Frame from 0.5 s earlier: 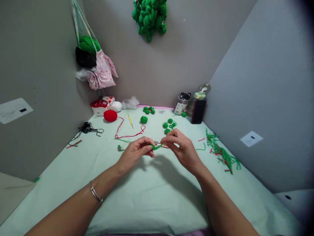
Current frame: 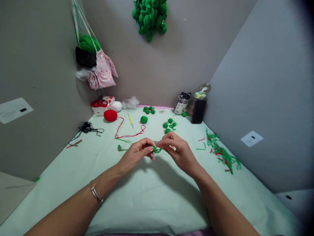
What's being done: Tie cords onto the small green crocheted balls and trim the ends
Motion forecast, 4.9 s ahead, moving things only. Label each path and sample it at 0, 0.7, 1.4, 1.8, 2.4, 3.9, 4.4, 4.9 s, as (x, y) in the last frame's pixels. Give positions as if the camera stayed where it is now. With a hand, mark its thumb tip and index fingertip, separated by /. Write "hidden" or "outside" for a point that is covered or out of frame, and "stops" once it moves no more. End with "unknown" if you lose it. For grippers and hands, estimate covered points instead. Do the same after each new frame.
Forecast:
small green crocheted piece with yarn tails: (156, 149) (153, 147) (149, 147) (148, 148) (147, 150) (152, 148) (153, 148) (150, 149)
metal yarn needle: (156, 146) (154, 144) (154, 145) (154, 145) (184, 126) (159, 144) (156, 146) (169, 136)
right hand: (162, 145)/(157, 146) (153, 151)/(157, 150) (163, 142)/(159, 139) (159, 147)/(153, 148) (179, 131)/(177, 134) (164, 144)/(160, 146) (160, 146)/(157, 147) (157, 149)/(151, 149)

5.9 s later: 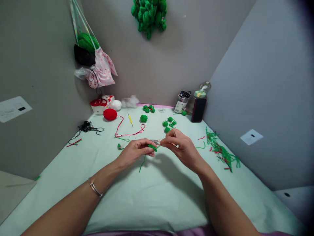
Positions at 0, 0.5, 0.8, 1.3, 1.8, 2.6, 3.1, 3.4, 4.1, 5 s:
right hand: (164, 143)/(160, 145) (164, 143)/(160, 146) (161, 145)/(157, 148) (156, 149)/(151, 149) (158, 149)/(154, 152) (165, 143)/(162, 145) (166, 144)/(162, 147) (162, 147)/(159, 149) (157, 150)/(154, 152) (166, 144)/(163, 148)

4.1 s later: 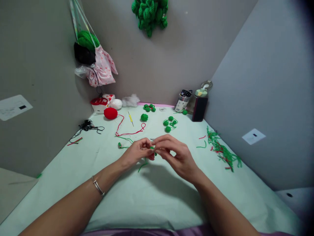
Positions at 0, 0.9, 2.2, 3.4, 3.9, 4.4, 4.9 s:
metal yarn needle: hidden (161, 144) hidden (160, 144) (159, 145) (161, 141) (164, 135)
right hand: (157, 149)/(154, 151) (166, 144)/(163, 147) (157, 149)/(151, 146) (165, 143)/(161, 145) (165, 145)/(161, 148) (159, 146)/(154, 144) (163, 143)/(160, 146)

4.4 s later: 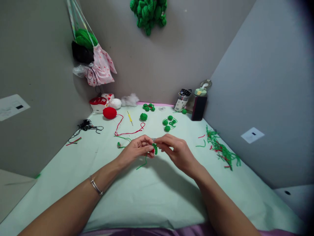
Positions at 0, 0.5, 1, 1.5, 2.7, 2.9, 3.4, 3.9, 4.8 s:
small green crocheted piece with yarn tails: (155, 149) (154, 152) (153, 148) (153, 148) (154, 155) (154, 154) (153, 150) (149, 146) (149, 146)
metal yarn needle: (160, 140) (163, 135) (163, 140) (159, 144) (155, 145) (155, 145) (168, 137) (156, 143) (156, 144)
left hand: (155, 147)/(154, 145) (156, 150)/(153, 149) (153, 146)/(153, 146) (153, 146)/(154, 146) (156, 151)/(152, 150) (157, 152)/(152, 151) (155, 147)/(155, 147) (151, 142)/(154, 144) (151, 141)/(151, 142)
right hand: (158, 145)/(154, 144) (162, 143)/(159, 146) (168, 138)/(166, 142) (163, 144)/(161, 147) (155, 148)/(151, 151) (157, 145)/(154, 149) (170, 134)/(170, 138) (161, 144)/(157, 147) (160, 145)/(158, 148)

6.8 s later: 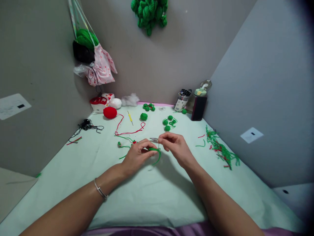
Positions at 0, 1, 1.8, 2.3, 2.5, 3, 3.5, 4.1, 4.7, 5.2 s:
small green crocheted piece with yarn tails: (153, 149) (153, 147) (149, 142) (146, 140) (147, 141) (148, 141) (148, 141) (149, 144) (150, 144) (155, 151)
metal yarn needle: (158, 142) (162, 134) (161, 134) (155, 141) (156, 142) (154, 142) (154, 142) (154, 144) stops
left hand: (157, 151)/(157, 151) (157, 149)/(158, 149) (152, 145)/(153, 143) (150, 142)/(150, 141) (150, 143)/(151, 142) (152, 145)/(151, 142) (152, 144)/(152, 142) (154, 146)/(153, 144) (154, 145)/(152, 144) (158, 152)/(156, 156)
right hand: (158, 140)/(158, 143) (162, 134)/(163, 136) (164, 135)/(163, 136) (161, 142)/(157, 144) (161, 143)/(158, 146) (156, 144)/(156, 147) (158, 144)/(153, 145) (154, 144)/(156, 147) (154, 144)/(154, 143) (154, 144)/(156, 146)

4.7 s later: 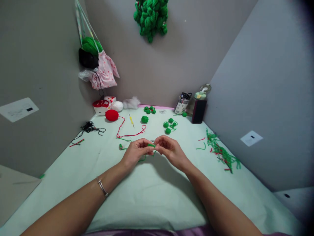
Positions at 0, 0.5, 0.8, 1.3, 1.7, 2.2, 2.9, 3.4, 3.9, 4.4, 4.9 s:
small green crocheted piece with yarn tails: (152, 146) (156, 153) (157, 155) (156, 155) (156, 152) (153, 151) stops
metal yarn needle: (155, 145) (156, 147) (156, 147) (163, 137) (166, 135) (154, 145) (154, 143) (157, 142) (154, 143) stops
left hand: (155, 147)/(153, 146) (159, 154)/(157, 158) (159, 154)/(157, 158) (160, 156)/(155, 160) (158, 154)/(156, 155) (155, 148)/(154, 154) (156, 149)/(153, 155) (155, 149)/(150, 155) stops
right hand: (155, 146)/(155, 145) (155, 146)/(157, 149) (156, 147)/(157, 150) (164, 136)/(165, 139) (166, 133)/(166, 136) (157, 145)/(155, 148) (158, 144)/(156, 145) (161, 147)/(158, 147) (158, 145)/(154, 147) (156, 148)/(154, 149) (157, 148)/(154, 148)

